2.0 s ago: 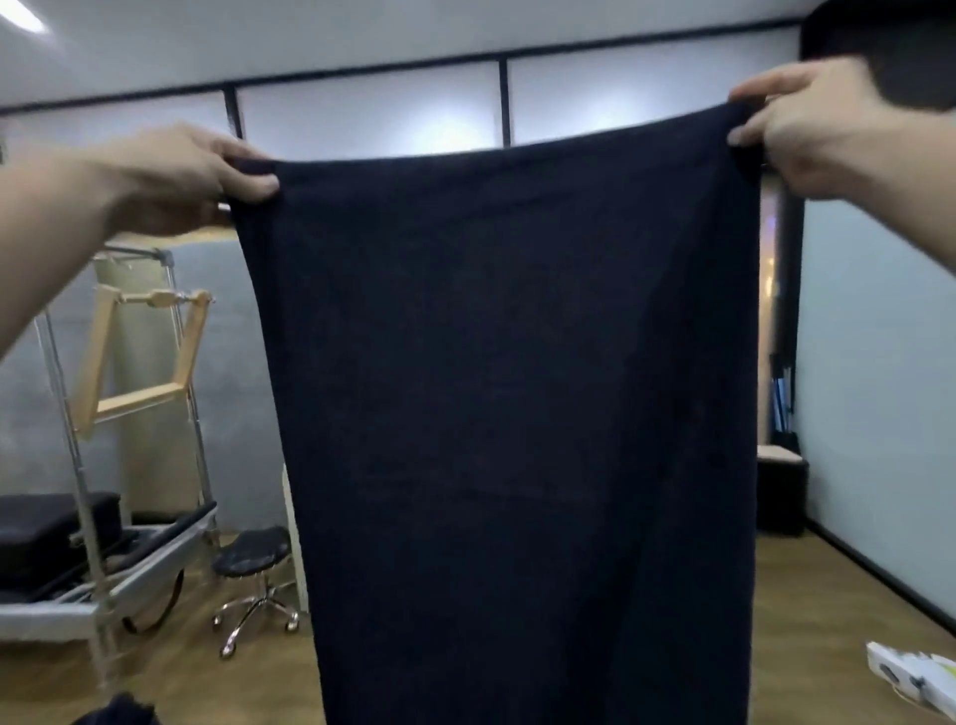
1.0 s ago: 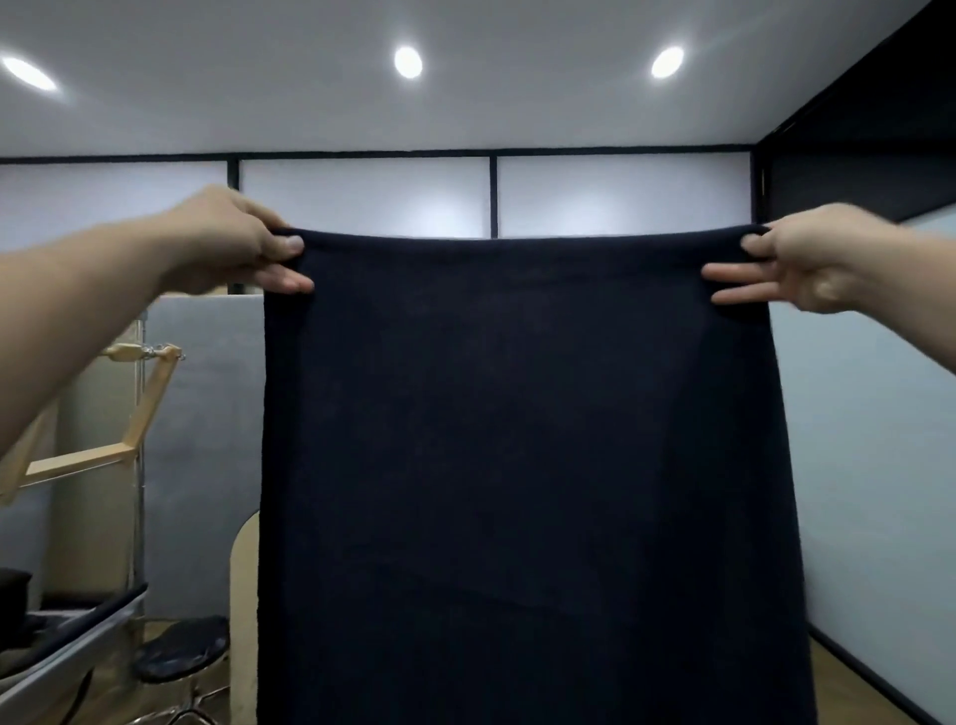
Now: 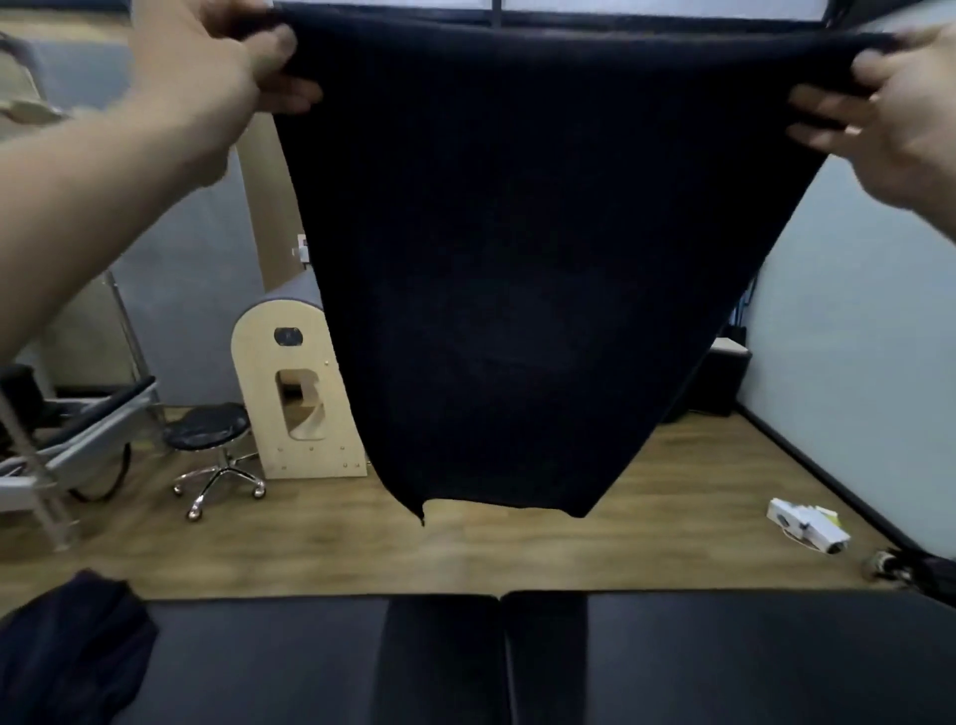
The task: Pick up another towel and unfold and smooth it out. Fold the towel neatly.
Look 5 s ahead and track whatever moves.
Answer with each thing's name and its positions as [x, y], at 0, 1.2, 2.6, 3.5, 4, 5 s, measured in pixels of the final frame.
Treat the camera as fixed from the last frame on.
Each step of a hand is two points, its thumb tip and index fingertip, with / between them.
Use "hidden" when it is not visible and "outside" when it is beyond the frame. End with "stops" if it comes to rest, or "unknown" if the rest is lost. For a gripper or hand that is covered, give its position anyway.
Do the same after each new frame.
navy towel with white logo: [530, 262] outside outside outside outside outside
left hand: [276, 41]/[288, 33] outside outside [666, 711]/[617, 683] [646, 679]/[624, 682] [643, 683]/[640, 695]
right hand: [860, 88]/[862, 51] outside outside outside outside outside

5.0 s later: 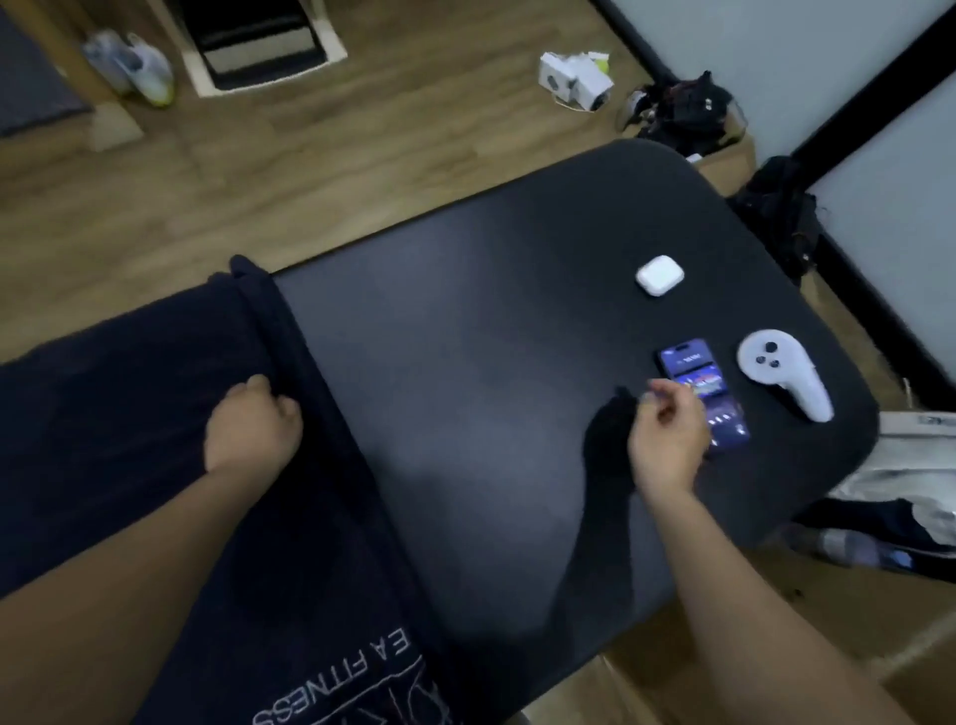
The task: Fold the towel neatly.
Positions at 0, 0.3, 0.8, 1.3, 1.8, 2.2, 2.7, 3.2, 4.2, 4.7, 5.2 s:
navy towel with white logo: [209, 516] [122, 550] [142, 539] [168, 531] [150, 585] [143, 614] [165, 675] [186, 685] outside outside outside
left hand: [278, 399]/[272, 417] [260, 385]/[251, 405] [225, 297]/[224, 308] [248, 291]/[258, 310] [318, 543]/[313, 504] [319, 676]/[306, 596] outside outside outside outside outside
right hand: [656, 400]/[650, 389] [283, 478]/[301, 459] [296, 449]/[317, 429] [300, 486]/[307, 485] [352, 533]/[358, 526] [407, 660]/[417, 671] [430, 649]/[444, 592] outside outside outside outside

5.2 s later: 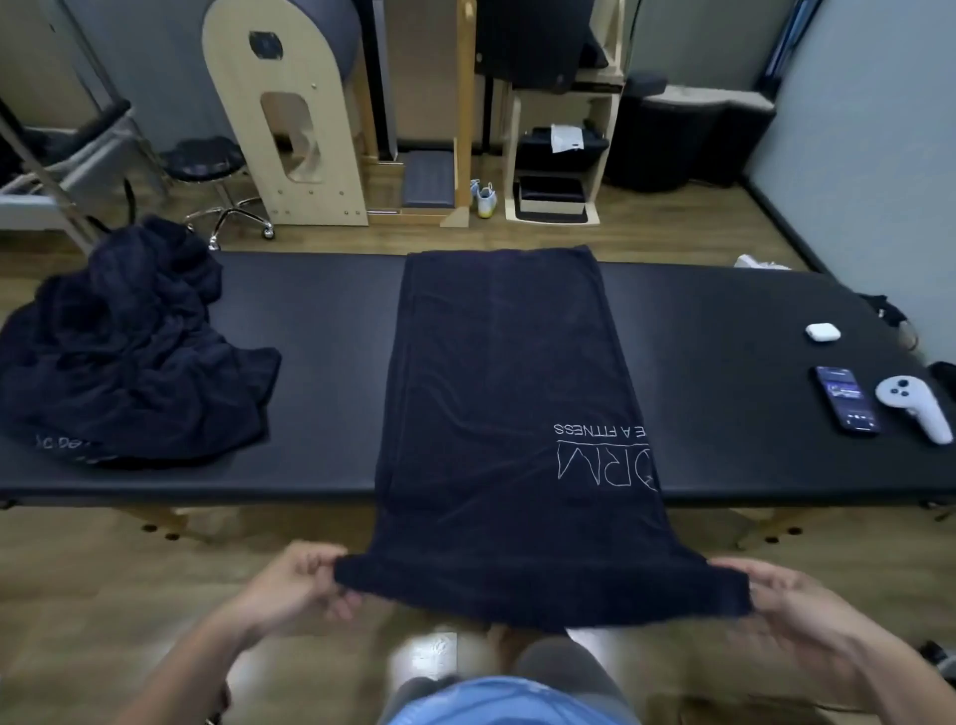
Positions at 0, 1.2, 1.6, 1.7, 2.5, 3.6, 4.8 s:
navy towel with white logo: [520, 433] [519, 365] [517, 387] [521, 403] [520, 351] [520, 338] [526, 351]
left hand: [354, 599]/[360, 597] [403, 459]/[407, 452] [390, 483]/[400, 485] [394, 510]/[402, 520] [424, 403]/[418, 405] [421, 360]/[419, 364] [420, 408]/[412, 412]
right hand: [717, 616]/[710, 580] [636, 453]/[642, 453] [652, 493]/[655, 499] [653, 515]/[660, 518] [629, 401]/[631, 397] [605, 367]/[604, 380] [662, 427]/[650, 408]

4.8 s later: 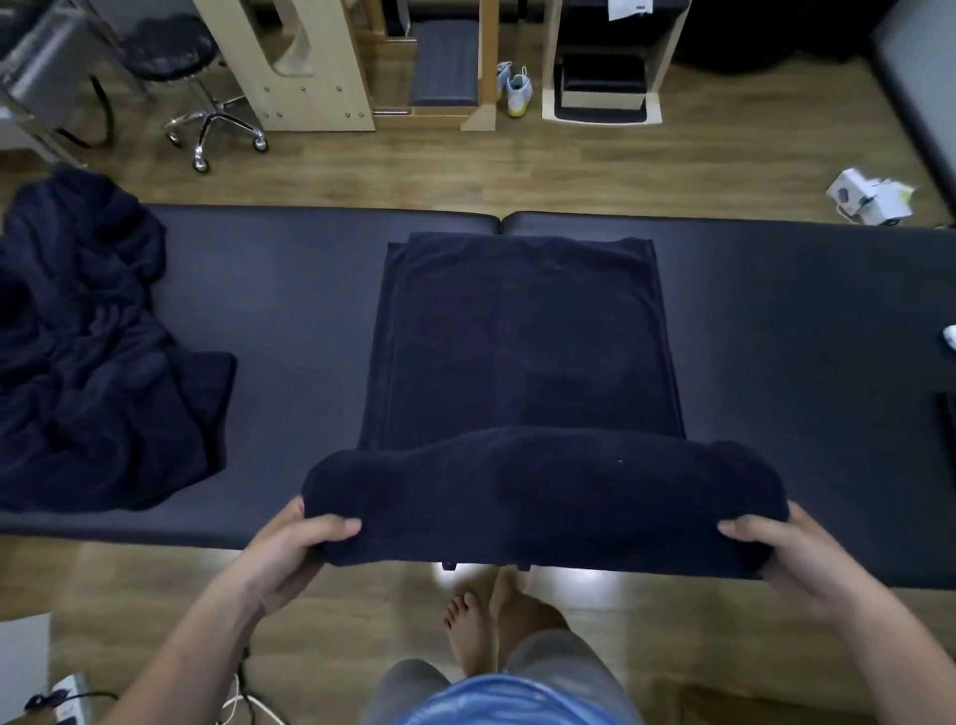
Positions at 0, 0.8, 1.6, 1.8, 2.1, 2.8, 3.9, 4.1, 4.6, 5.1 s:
navy towel with white logo: [530, 411] [529, 389] [528, 402] [527, 409] [529, 420] [526, 425] [530, 419] [525, 431] [504, 481] [509, 514]
left hand: [360, 543]/[372, 490] [394, 463]/[387, 454] [392, 477]/[389, 469] [390, 473]/[394, 467] [382, 506]/[371, 518] [450, 589]/[452, 508] [470, 546]/[497, 515] [453, 552]/[494, 488] [433, 558]/[463, 528] [469, 579]/[454, 503]
right hand: [718, 535]/[702, 497] [670, 477]/[679, 465] [677, 498]/[685, 483] [679, 500]/[681, 497] [674, 523]/[688, 532] [617, 531]/[626, 482] [554, 536]/[557, 509] [600, 635]/[581, 527] [620, 558]/[582, 529] [598, 635]/[573, 610]

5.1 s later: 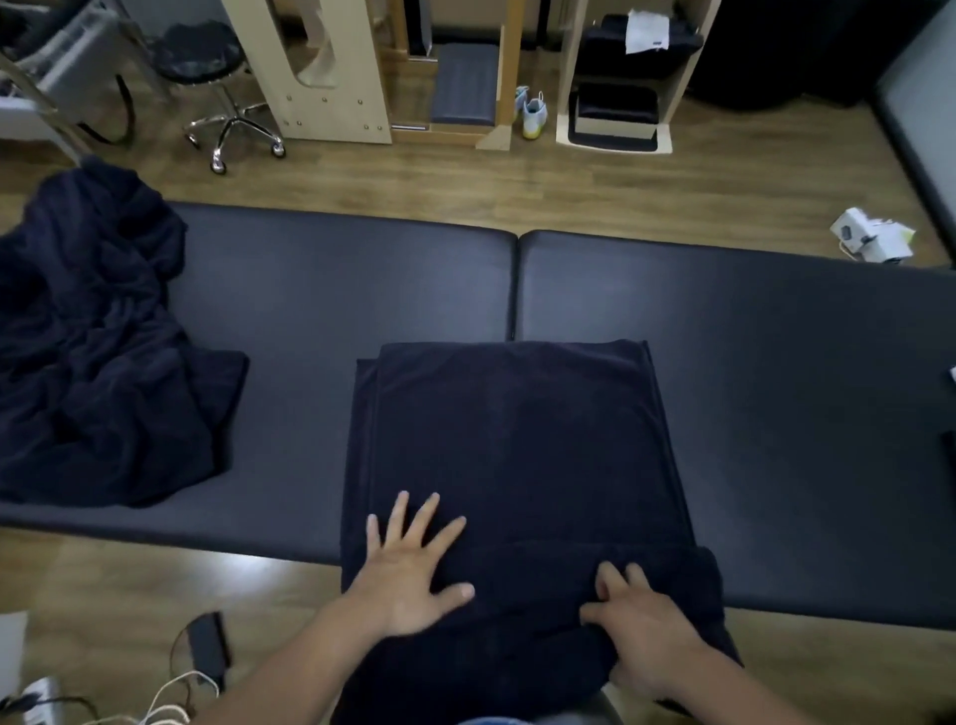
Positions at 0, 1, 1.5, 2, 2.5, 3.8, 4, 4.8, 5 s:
navy towel with white logo: [520, 531] [521, 419] [525, 404] [525, 408] [527, 467] [520, 472] [520, 474] [532, 464] [529, 498]
left hand: [478, 596]/[464, 517] [452, 413]/[443, 393] [484, 381]/[469, 343] [482, 520]/[490, 431] [425, 511]/[462, 521] [431, 381]/[396, 359] [395, 387]/[355, 378] [404, 385]/[371, 407] [418, 397]/[395, 402]
right hand: [607, 662]/[581, 634] [621, 418]/[620, 381] [610, 372]/[601, 345] [602, 531]/[577, 457] [650, 541]/[614, 530] [574, 405]/[585, 373] [622, 396]/[642, 374] [635, 430]/[659, 438] [636, 509]/[645, 519]

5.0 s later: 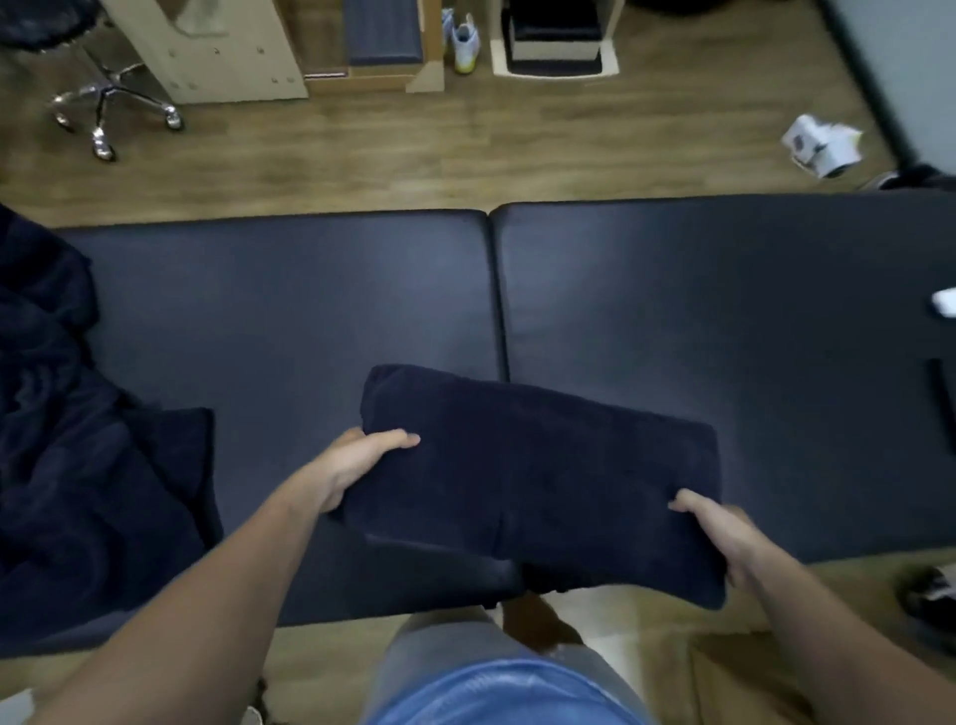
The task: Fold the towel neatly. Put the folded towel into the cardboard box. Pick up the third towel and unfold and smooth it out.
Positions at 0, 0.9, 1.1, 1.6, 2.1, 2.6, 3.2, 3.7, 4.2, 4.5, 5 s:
navy towel with white logo: [535, 478] outside outside outside outside outside hidden hidden hidden hidden hidden
crumpled navy towel: [78, 456] [78, 456] [78, 456] [78, 456] [78, 456] [78, 456] [78, 456] [78, 456] [78, 456] [50, 437] [136, 421]
left hand: [421, 434]/[393, 436] outside outside outside outside outside outside outside outside outside outside
right hand: [665, 505]/[671, 509] outside outside outside outside outside outside outside outside outside outside/[60, 448]

